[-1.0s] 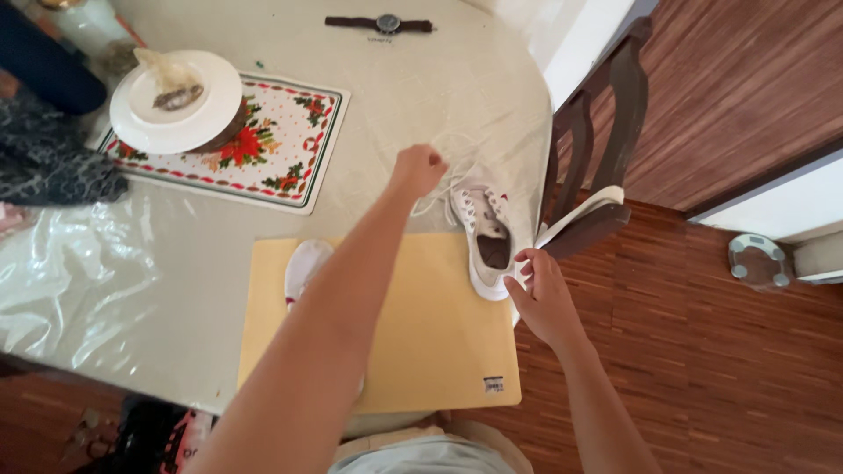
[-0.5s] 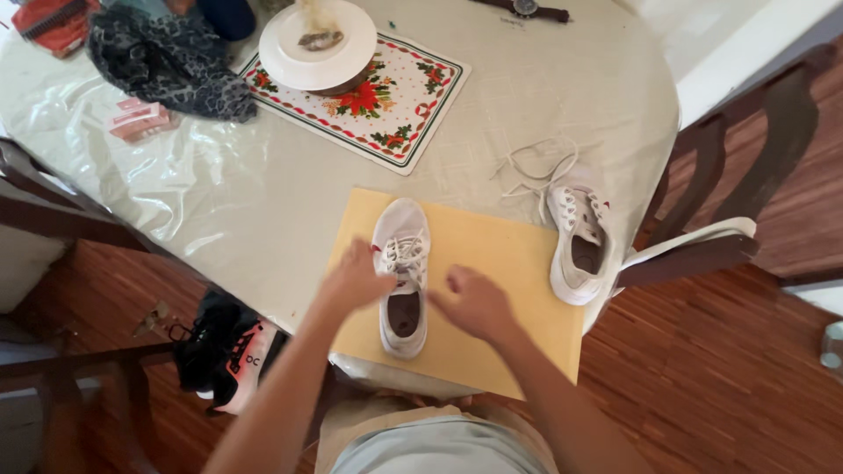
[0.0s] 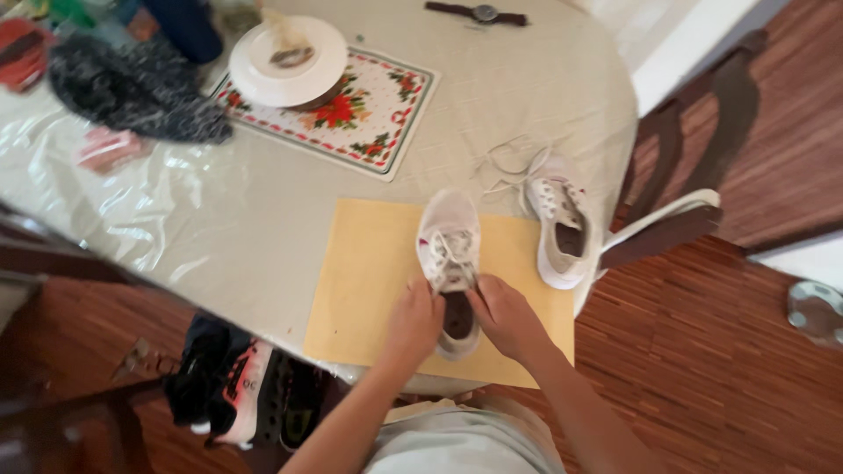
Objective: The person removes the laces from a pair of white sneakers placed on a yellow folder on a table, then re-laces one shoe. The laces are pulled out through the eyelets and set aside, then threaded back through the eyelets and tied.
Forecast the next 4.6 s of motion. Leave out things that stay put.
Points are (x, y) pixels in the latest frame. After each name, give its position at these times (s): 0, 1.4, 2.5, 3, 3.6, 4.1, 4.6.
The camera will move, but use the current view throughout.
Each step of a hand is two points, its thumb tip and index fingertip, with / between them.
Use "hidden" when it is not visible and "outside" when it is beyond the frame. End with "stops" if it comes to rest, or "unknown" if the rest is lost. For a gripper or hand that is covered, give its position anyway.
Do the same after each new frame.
white sneaker with red logo: (450, 271) (458, 281) (473, 292) (457, 288) stops
white shoelace threaded in sneaker: (452, 254) (469, 264) (467, 262) (462, 271) (455, 268) stops
left hand: (437, 298)/(425, 290) (449, 302)/(447, 293) (449, 260)/(452, 274) (374, 244)/(386, 259) (435, 276)/(429, 271) (433, 274)/(425, 265) (438, 274)/(428, 278)
right hand: (471, 294)/(477, 289) (494, 200)/(493, 214) (486, 273)/(486, 270) (549, 262)/(543, 273) (453, 288)/(449, 274) (452, 282)/(450, 275) (443, 284)/(447, 283)

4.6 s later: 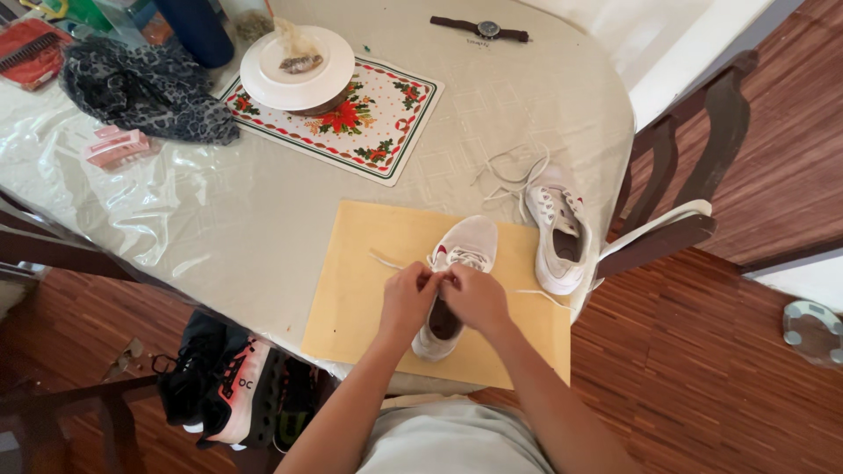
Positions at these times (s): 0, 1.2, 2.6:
right hand: (445, 285)/(448, 285) (454, 291)/(464, 286) (467, 286)/(478, 290)

